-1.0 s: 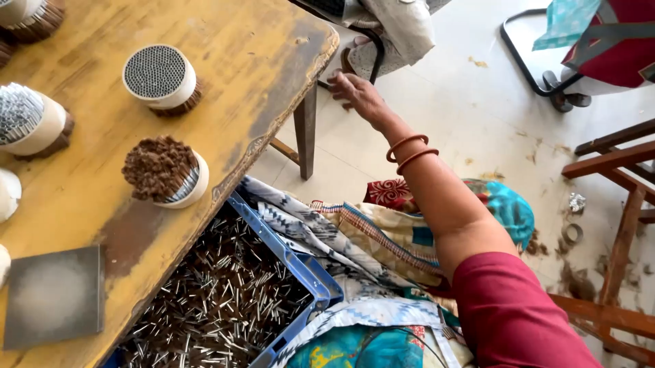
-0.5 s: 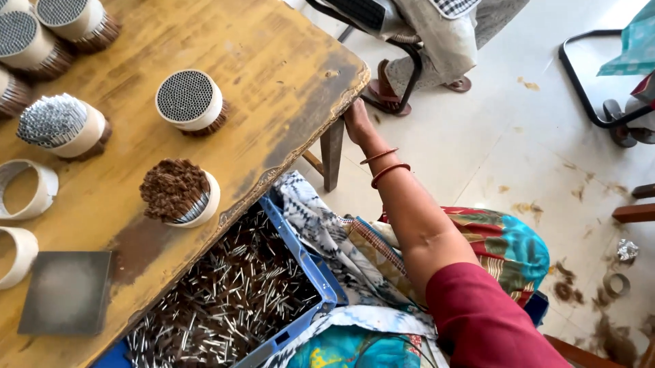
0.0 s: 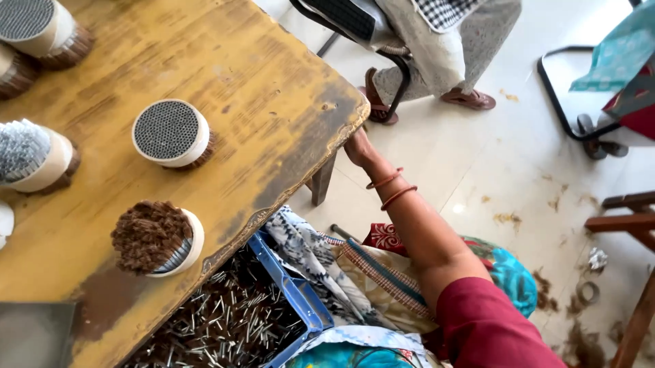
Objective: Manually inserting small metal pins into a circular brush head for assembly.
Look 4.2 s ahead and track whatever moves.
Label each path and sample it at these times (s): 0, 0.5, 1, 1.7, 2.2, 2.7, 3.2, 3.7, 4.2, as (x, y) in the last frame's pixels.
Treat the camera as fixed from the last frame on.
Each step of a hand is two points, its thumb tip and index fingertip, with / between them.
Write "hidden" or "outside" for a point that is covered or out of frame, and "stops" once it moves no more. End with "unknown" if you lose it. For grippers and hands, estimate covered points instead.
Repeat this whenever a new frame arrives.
blue plastic crate: (205, 322) (221, 299) (218, 301) (256, 279) (233, 277) (219, 274) (205, 299) stops
handful of bristled metal pins: hidden hidden hidden hidden hidden (248, 230) (246, 256) (225, 287) (228, 272)
right hand: (339, 125)/(332, 116) (342, 117)/(339, 114) (290, 226)/(301, 200) (324, 236)/(330, 199) (313, 236)/(315, 199) (304, 233)/(307, 198) (267, 260)/(254, 222) (227, 284)/(219, 274) (229, 277)/(220, 271)

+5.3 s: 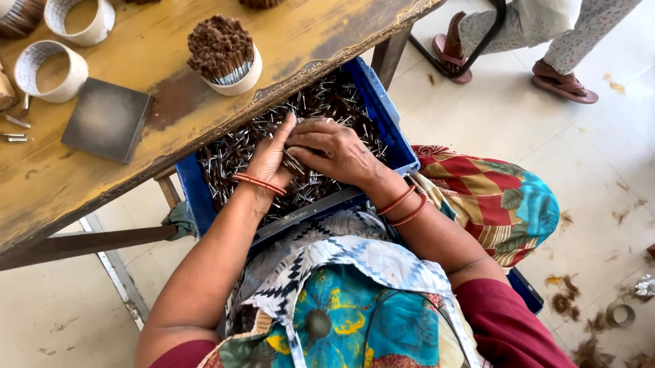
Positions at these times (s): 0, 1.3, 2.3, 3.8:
left hand: (288, 119)/(298, 125) (311, 138)/(311, 128) (286, 116)/(302, 116) (307, 139)/(309, 126)
right hand: (299, 149)/(293, 137) (323, 124)/(309, 114) (306, 143)/(295, 129) (291, 164)/(280, 139)

